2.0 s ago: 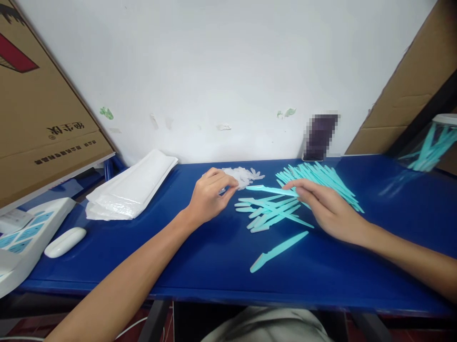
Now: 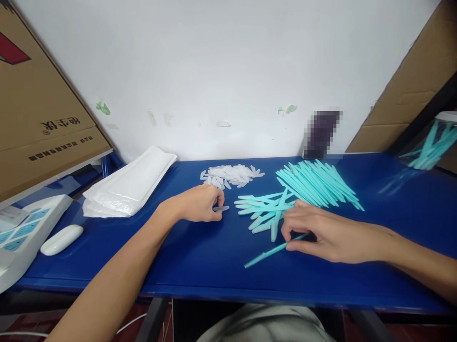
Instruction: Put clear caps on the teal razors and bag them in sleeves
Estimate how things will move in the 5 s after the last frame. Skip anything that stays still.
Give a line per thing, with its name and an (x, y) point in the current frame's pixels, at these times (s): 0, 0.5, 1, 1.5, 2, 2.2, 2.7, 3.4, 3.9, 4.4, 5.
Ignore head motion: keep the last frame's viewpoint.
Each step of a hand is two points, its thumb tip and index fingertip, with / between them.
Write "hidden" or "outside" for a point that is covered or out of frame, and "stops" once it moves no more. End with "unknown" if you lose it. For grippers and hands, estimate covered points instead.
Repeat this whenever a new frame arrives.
teal razor: (276, 250) (272, 198) (271, 193) (272, 192) (272, 192) (272, 196) (269, 198) hidden hidden hidden hidden
bunch of teal razors: (266, 210) (266, 210) (266, 210) (266, 210) (266, 210) (266, 210) (270, 209) (267, 213) (256, 210) (256, 206) (287, 180)
clear razor cap: (224, 208) (235, 189) (243, 184) (244, 185) (246, 187) (251, 193) hidden hidden hidden hidden hidden
left hand: (219, 215)/(218, 212) (234, 193)/(235, 194) (245, 186)/(243, 180) (245, 187)/(246, 184) (246, 188)/(245, 185) (253, 194)/(253, 193) (264, 216)/(263, 189) (255, 221)/(263, 206) (246, 212)/(256, 208) (256, 221)/(261, 203) (302, 133)/(308, 132)
right hand: (290, 247)/(292, 246) (290, 212)/(295, 216) (289, 201)/(282, 197) (292, 199)/(285, 195) (292, 199)/(286, 196) (289, 202)/(283, 199) (287, 203)/(285, 203) (283, 219)/(264, 200) (261, 212)/(260, 212) (262, 212)/(258, 206) (240, 196)/(252, 203)

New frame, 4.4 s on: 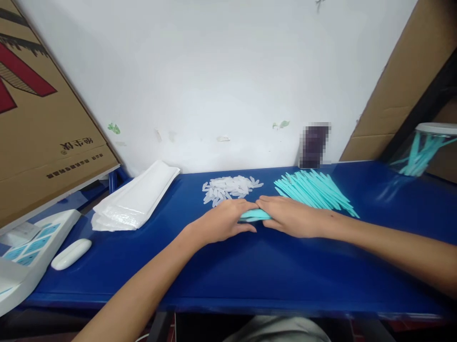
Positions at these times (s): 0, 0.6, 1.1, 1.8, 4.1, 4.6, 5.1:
bunch of teal razors: (255, 216) (269, 195) (275, 195) (259, 196) hidden hidden hidden
long white sleeve: (139, 194) (139, 194) (139, 194) (134, 197) (425, 210) outside hidden
left hand: (257, 230)/(261, 212) (290, 150)/(296, 148) (295, 162)/(300, 150) (183, 167)/(171, 153) (316, 209)/(336, 191) (406, 242)/(428, 267) (199, 164)/(201, 169)
right hand: (263, 222)/(258, 216) (240, 206)/(252, 213) (245, 206)/(259, 207) (242, 209)/(261, 212) (290, 110)/(303, 119) (418, 127)/(436, 145) unknown

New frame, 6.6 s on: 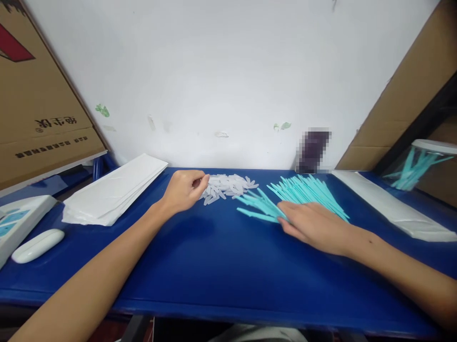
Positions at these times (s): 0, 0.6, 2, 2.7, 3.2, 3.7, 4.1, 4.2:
bunch of teal razors: (266, 208) (261, 242) stops
left hand: (209, 177)/(201, 192) (237, 211)/(218, 220) (232, 211)/(243, 212) (233, 212)/(232, 211) (234, 233)/(206, 223) (236, 237)/(209, 228) (235, 222)/(209, 223) (234, 221)/(209, 223)
right hand: (279, 219)/(288, 224) (274, 255)/(270, 234) (274, 242)/(267, 239) (265, 262)/(273, 262) (264, 262)/(253, 257) (272, 239)/(272, 240) (264, 237)/(263, 238) (262, 240)/(259, 241)

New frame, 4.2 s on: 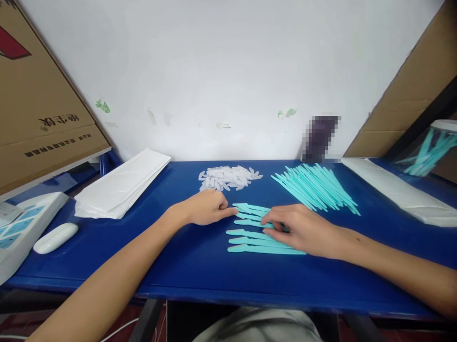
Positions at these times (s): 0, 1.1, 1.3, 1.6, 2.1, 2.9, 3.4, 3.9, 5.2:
left hand: (238, 212)/(214, 214) (238, 206)/(216, 212) (239, 209)/(215, 211) (241, 209)/(216, 211) (240, 208)/(217, 209) (238, 202)/(225, 206) (237, 194)/(223, 205) (237, 196)/(229, 202) (228, 199)/(243, 199)
right hand: (267, 228)/(264, 230) (271, 220)/(272, 222) (270, 219)/(273, 222) (273, 219)/(276, 222) (268, 226)/(270, 227) (277, 211)/(279, 213) (265, 199)/(267, 203) (269, 208)/(262, 207) (272, 258)/(255, 242)

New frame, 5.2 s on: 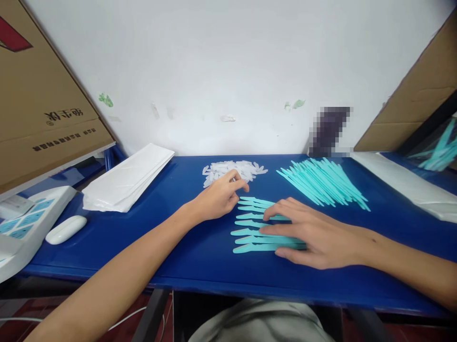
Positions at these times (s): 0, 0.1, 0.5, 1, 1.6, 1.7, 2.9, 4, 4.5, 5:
teal razor: hidden hidden hidden hidden hidden hidden (267, 197) (272, 197) (270, 184) (267, 189)
clear razor cap: hidden hidden hidden hidden hidden hidden hidden (234, 191) (238, 181) (237, 178)
left hand: (232, 193)/(248, 193) (232, 194)/(249, 193) (236, 197)/(243, 196) (242, 201)/(241, 193) (243, 198)/(245, 194) (243, 197)/(245, 193) (217, 177)/(219, 174) (232, 192)/(233, 193) (232, 186)/(237, 187) (235, 182)/(242, 177)
right hand: (278, 252)/(260, 236) (278, 252)/(261, 237) (277, 249)/(257, 229) (277, 234)/(259, 214) (276, 221)/(263, 203) (282, 203)/(274, 192) (277, 199)/(275, 203) (281, 194)/(281, 198) (281, 188)/(282, 191) (275, 186)/(278, 192)

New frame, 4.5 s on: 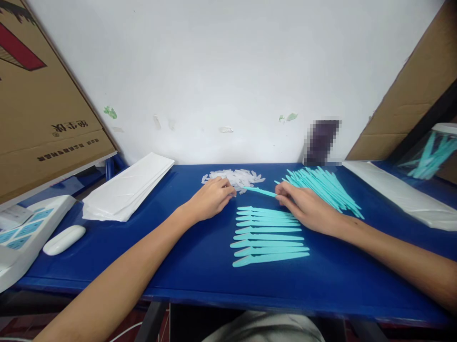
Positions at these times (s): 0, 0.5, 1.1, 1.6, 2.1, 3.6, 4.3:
teal razor: (268, 193) (266, 197) (264, 195) (264, 194) (266, 204) stops
teal razor: (264, 210) (264, 210) (264, 210) (264, 210) (264, 210) (267, 196) (268, 198)
clear razor cap: (237, 190) (236, 187) (241, 194) (245, 194) (248, 203) stops
clear razor cap: hidden hidden hidden hidden (223, 189) (224, 188) (247, 194)
left hand: (231, 195)/(236, 196) (234, 191)/(241, 186) (237, 195)/(243, 194) (238, 190)/(242, 188) (223, 194)/(221, 193) (232, 187)/(230, 190) (243, 195)/(242, 198)

